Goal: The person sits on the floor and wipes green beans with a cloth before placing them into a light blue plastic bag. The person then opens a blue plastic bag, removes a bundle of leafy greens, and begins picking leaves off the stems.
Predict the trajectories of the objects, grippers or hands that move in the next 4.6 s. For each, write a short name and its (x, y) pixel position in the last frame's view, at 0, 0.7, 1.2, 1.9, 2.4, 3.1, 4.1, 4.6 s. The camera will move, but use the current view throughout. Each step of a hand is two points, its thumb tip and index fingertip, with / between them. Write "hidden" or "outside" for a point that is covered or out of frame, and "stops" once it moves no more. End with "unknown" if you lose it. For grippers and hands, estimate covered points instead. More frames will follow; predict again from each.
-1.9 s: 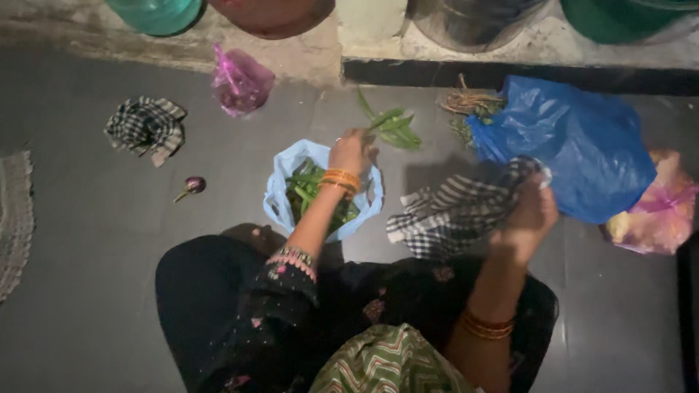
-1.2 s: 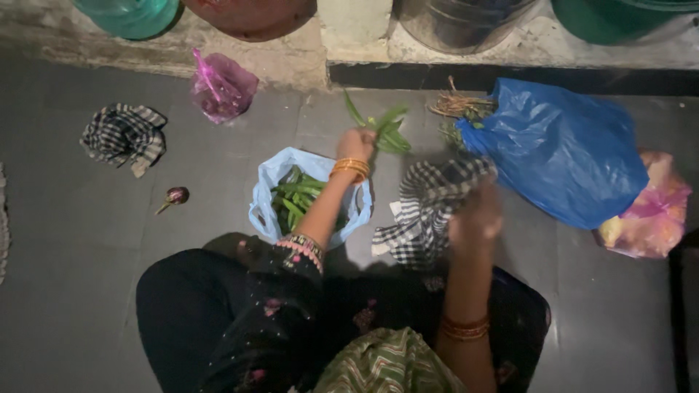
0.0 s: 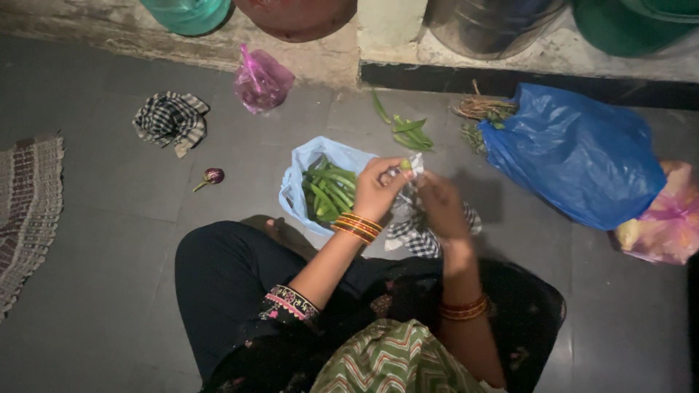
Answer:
black and white checkered cloth: (421, 218) (453, 212) (456, 207) (450, 198) (451, 192) (437, 197) (471, 203) (445, 196)
green okra pod: (407, 167) (336, 151) hidden hidden hidden hidden hidden hidden
green okra pod: (411, 126) (411, 126) (411, 126) (436, 139) (454, 199) (438, 188) hidden hidden
green okra pod: (411, 144) (411, 144) (411, 144) (411, 144) (411, 144) (411, 144) (412, 151) (448, 177)
left hand: (408, 174)/(401, 161) (339, 148)/(337, 137) (408, 147)/(411, 135) (435, 150)/(434, 139) (453, 208)/(450, 194) (428, 197)/(430, 193) (409, 163)/(411, 160) (450, 188)/(452, 178)
right hand: (420, 182)/(409, 178) (506, 176)/(497, 176) (510, 175)/(506, 177) (494, 169)/(488, 164) (495, 160)/(480, 164) (472, 169)/(461, 166) (547, 189)/(538, 175) (464, 166)/(458, 172)

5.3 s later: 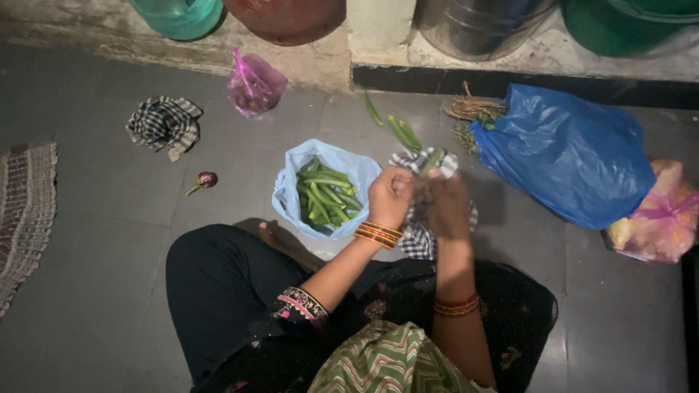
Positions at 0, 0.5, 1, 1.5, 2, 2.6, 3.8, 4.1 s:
black and white checkered cloth: (424, 207) (430, 204) (447, 205) (451, 197) (439, 195) (419, 216) (409, 221) (438, 226)
green okra pod: (430, 164) (389, 169) hidden hidden hidden hidden hidden hidden
green okra pod: (372, 110) (372, 110) (372, 110) (375, 113) (397, 128) (426, 169) (362, 165) hidden
left hand: (413, 183)/(410, 179) (368, 180)/(369, 172) (367, 151)/(370, 148) (380, 136)/(385, 125) (391, 136)/(390, 132) (418, 180)/(424, 170) (350, 153)/(347, 151) (360, 171)/(352, 158)
right hand: (431, 170)/(427, 172) (482, 167)/(482, 168) (507, 176)/(500, 168) (506, 168)/(498, 165) (482, 166)/(477, 159) (447, 167)/(433, 175) (436, 176)/(436, 177) (492, 175)/(488, 179)

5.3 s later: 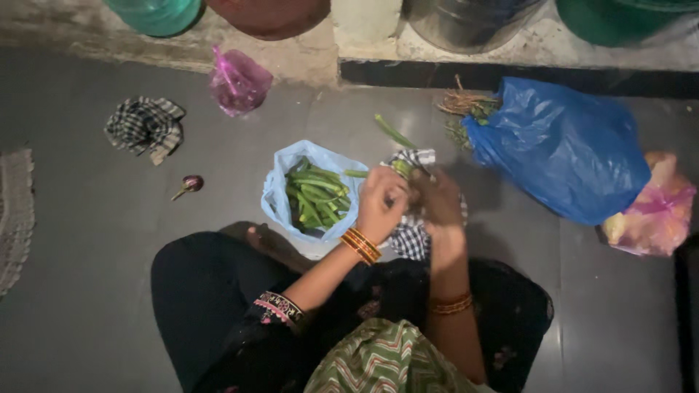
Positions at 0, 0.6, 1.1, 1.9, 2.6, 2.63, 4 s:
black and white checkered cloth: (415, 213) (385, 250) (374, 240) (453, 198) (435, 170) (430, 173) (367, 232)
green okra pod: (401, 169) (393, 178) (384, 178) hidden hidden hidden hidden
green okra pod: (393, 132) (393, 132) (393, 132) (393, 132) (415, 133) (418, 134) (369, 177)
left hand: (412, 197)/(405, 185) (389, 184)/(385, 178) (373, 178)/(371, 169) (385, 163)/(390, 155) (413, 139)/(412, 133) (413, 141)/(414, 134) (341, 160)/(338, 163)
right hand: (415, 176)/(415, 171) (409, 173)/(396, 191) (402, 179)/(398, 195) (540, 182)/(536, 169) (472, 155)/(459, 151) (462, 156)/(451, 152) (407, 172)/(404, 189)

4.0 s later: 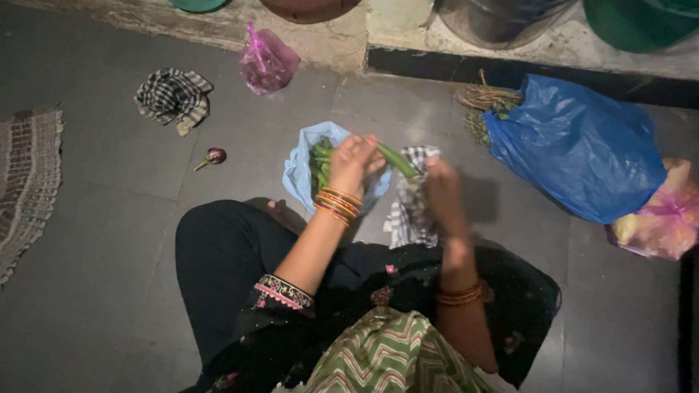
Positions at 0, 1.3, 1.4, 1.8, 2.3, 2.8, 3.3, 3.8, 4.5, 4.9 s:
black and white checkered cloth: (415, 199) (461, 207) stops
light blue plastic bag: (330, 172) (347, 175) (348, 174) (350, 178) (350, 168) (356, 219) (372, 205) (357, 202) (360, 196) (355, 196)
green okra pod: hidden (383, 147) (359, 155) hidden hidden hidden hidden hidden hidden hidden
left hand: (371, 141)/(367, 143) (313, 162)/(295, 138) (316, 164)/(297, 145) (311, 156)/(296, 146) (265, 121)/(260, 118) (392, 179)/(396, 188) (385, 196)/(385, 191) (366, 177)/(354, 178) (333, 149)/(328, 145) (326, 221)/(322, 177)
right hand: (435, 158)/(428, 176) (392, 165)/(392, 162) (376, 168)/(382, 153) (388, 177)/(392, 182) (425, 173)/(431, 168) (401, 183)/(396, 171) (409, 167)/(408, 163) (368, 196)/(368, 178) (359, 261)/(367, 256) (372, 216)/(368, 176)

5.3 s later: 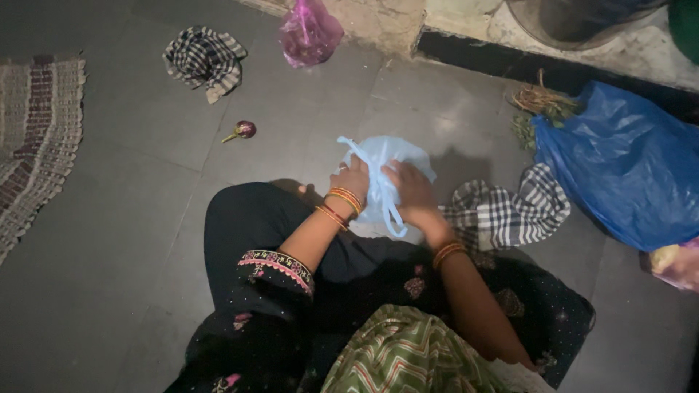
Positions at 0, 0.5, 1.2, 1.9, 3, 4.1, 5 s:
light blue plastic bag: (384, 183) (385, 182) (389, 177) (388, 178) (422, 199) (413, 197) (417, 195)
left hand: (360, 196)/(360, 160) (360, 189)/(362, 168) (362, 165)/(366, 159) (359, 150)/(356, 150) (421, 193)/(423, 184) (407, 189)/(408, 190) (419, 181)/(416, 175)
right hand: (386, 204)/(385, 168) (391, 199)/(388, 173) (409, 204)/(400, 200) (419, 211)/(404, 206) (455, 167)/(452, 152) (444, 164)/(443, 150) (451, 153)/(449, 146)

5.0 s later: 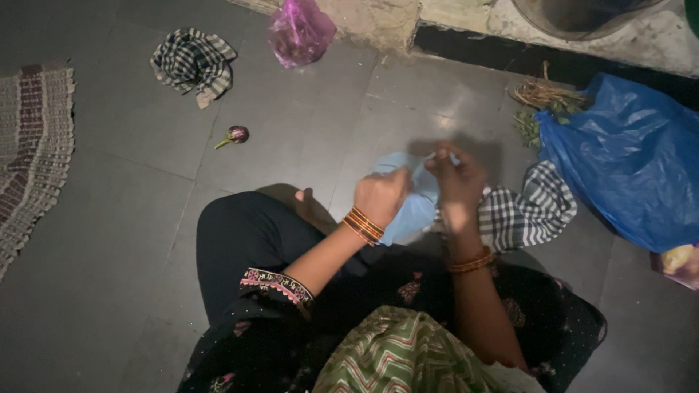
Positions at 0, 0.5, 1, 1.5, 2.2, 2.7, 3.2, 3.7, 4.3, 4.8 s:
light blue plastic bag: (406, 198) (401, 202) (387, 202) (384, 184) (390, 193) (386, 142) (350, 47) (339, 25) stops
dark blue plastic bag of leafy greens: (627, 160) (627, 160) (627, 160) (627, 160) (627, 160) (627, 160) (627, 160) (627, 160) (634, 159) (644, 165)
left hand: (410, 183)/(407, 177) (410, 191)/(414, 188) (391, 174)/(392, 179) (390, 175)/(391, 171) (383, 188)/(403, 158) (362, 131)/(360, 112) (327, 23)/(310, 24) (381, 72)/(374, 61) (365, 158)/(369, 155) (363, 157)/(364, 154)
right hand: (441, 153)/(440, 146) (432, 161)/(435, 150) (390, 192)/(395, 172) (396, 176)/(398, 171) (407, 187)/(406, 182) (440, 155)/(445, 149) (442, 152)/(443, 140) (453, 149)/(456, 138) (559, 152)/(582, 143) (670, 128)/(687, 115)

